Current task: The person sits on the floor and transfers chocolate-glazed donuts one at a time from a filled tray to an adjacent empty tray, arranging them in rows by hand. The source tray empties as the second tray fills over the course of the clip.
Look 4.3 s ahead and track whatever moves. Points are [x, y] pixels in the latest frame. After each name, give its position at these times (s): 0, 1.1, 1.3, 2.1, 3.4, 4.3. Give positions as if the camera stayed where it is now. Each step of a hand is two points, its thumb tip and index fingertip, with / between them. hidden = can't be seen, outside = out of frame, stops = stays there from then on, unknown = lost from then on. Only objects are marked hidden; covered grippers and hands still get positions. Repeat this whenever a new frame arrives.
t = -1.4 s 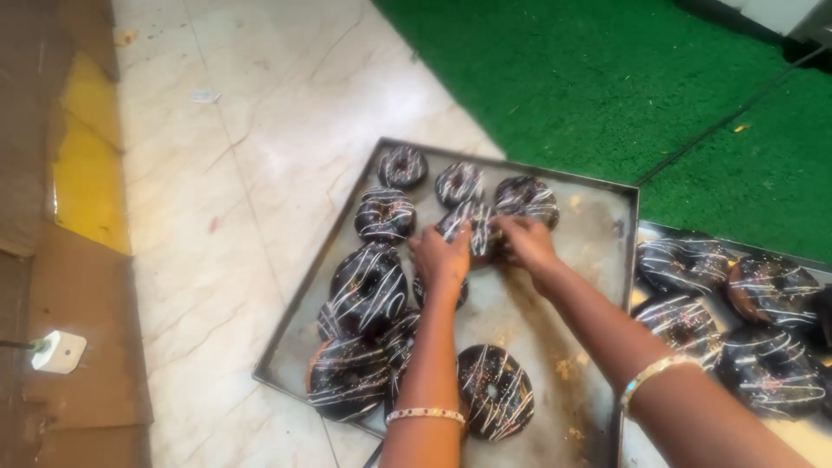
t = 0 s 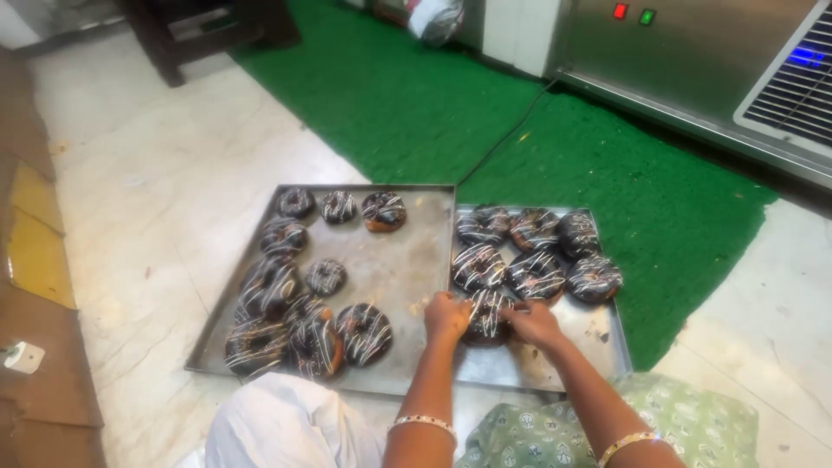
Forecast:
chocolate donut with white drizzle: [487, 316] [464, 325] stops
chocolate donut with white drizzle: [361, 333] [361, 333] [361, 333] [397, 321] [536, 333] [539, 349]
left hand: [469, 301]/[449, 297] [401, 337]/[372, 304] [375, 361]/[351, 310] [397, 322]/[385, 299] [518, 280]/[498, 305] [401, 283]/[391, 290]
right hand: [501, 310]/[515, 309] [439, 285]/[442, 283] [411, 303]/[413, 300] [392, 295]/[399, 297] [555, 322]/[564, 325] [509, 268]/[520, 271]

